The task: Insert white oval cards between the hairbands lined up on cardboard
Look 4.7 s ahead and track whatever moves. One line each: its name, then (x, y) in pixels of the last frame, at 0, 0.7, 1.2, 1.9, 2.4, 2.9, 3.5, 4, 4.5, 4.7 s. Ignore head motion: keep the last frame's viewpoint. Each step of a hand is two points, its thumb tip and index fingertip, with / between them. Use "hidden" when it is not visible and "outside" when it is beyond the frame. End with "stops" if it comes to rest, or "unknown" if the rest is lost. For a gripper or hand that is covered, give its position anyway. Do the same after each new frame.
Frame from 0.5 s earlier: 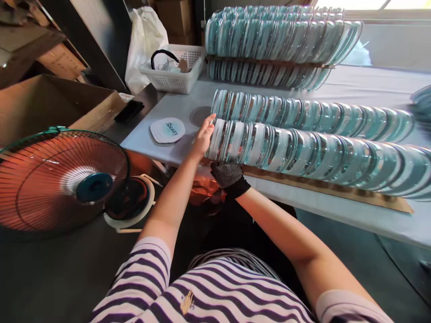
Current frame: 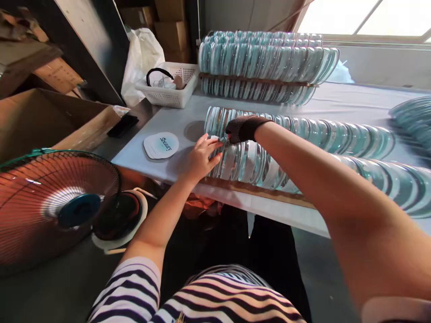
left hand: (219, 154)/(222, 144) (219, 151)/(221, 143) (243, 160)/(247, 148) (241, 159)/(245, 147) (266, 168)/(271, 153) (264, 168)/(267, 153) (264, 165)/(265, 152) (284, 173)/(289, 154) (287, 175)/(291, 157) (287, 174)/(291, 157)
right hand: (231, 140)/(231, 139) (223, 190)/(223, 187) (251, 139)/(251, 140) (241, 191)/(239, 187) (272, 143)/(266, 145) (266, 146)/(266, 145) (266, 181)/(265, 177) (296, 148)/(293, 150) (288, 146)/(284, 144) (295, 160)/(290, 158)

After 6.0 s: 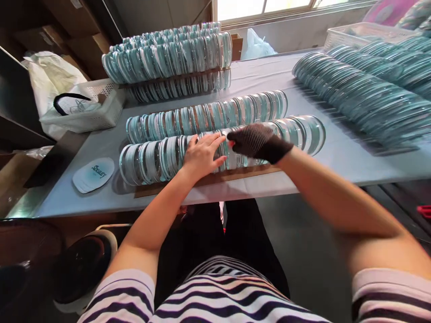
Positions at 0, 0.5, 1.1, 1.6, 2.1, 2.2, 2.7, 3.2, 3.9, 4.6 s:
left hand: (224, 156)/(226, 138) (231, 158)/(232, 135) (244, 155)/(244, 134) (248, 151)/(248, 131) (263, 145)/(258, 129) (264, 145)/(259, 130) (262, 145)/(260, 130) (284, 141)/(278, 121) (282, 143)/(278, 125) (299, 143)/(295, 124)
right hand: (230, 145)/(230, 143) (248, 150)/(249, 151) (250, 137)/(249, 137) (263, 153)/(262, 153) (257, 125)/(254, 124) (259, 123)/(257, 122) (269, 174)/(265, 172) (279, 121)/(280, 122) (287, 168)/(285, 167) (294, 117)/(292, 116)

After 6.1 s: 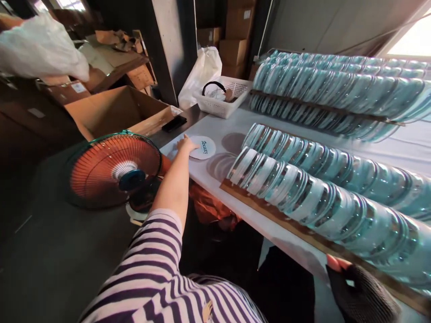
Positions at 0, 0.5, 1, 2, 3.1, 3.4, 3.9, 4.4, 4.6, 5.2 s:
stack of white oval cards: (201, 147) (201, 149) (201, 151) (198, 165) (306, 256) (321, 267) (325, 277) (327, 322) (323, 283) (339, 322)

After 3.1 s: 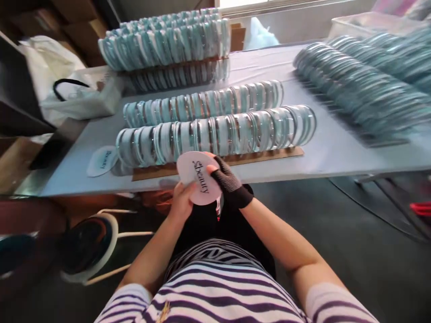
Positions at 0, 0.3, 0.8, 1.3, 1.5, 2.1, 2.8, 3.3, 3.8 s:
stack of white oval cards: (199, 177) (212, 176) (217, 179) (220, 203) (219, 184) (227, 196) (219, 165) (310, 55) (298, 76)
single white oval card: hidden hidden hidden hidden hidden hidden (284, 153) (342, 148) (299, 119)
left hand: (196, 181)/(194, 174) (204, 186)/(212, 183) (209, 192)/(214, 190) (206, 208)/(226, 187) (214, 195)/(219, 187) (211, 202)/(223, 187) (219, 174)/(214, 163) (304, 65)/(301, 61) (293, 83)/(293, 76)
right hand: (205, 166)/(201, 158) (227, 169)/(223, 171) (230, 179)/(224, 175) (235, 197)/(223, 195) (233, 186)/(227, 184) (250, 192)/(231, 188) (272, 165)/(271, 159) (367, 155)/(360, 164) (309, 123)/(310, 125)

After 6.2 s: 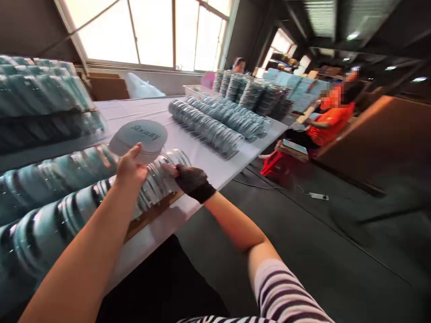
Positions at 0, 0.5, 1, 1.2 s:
right hand: (175, 172)/(175, 173) (177, 172)/(177, 174) (168, 172)/(169, 177) (179, 136)/(180, 129)

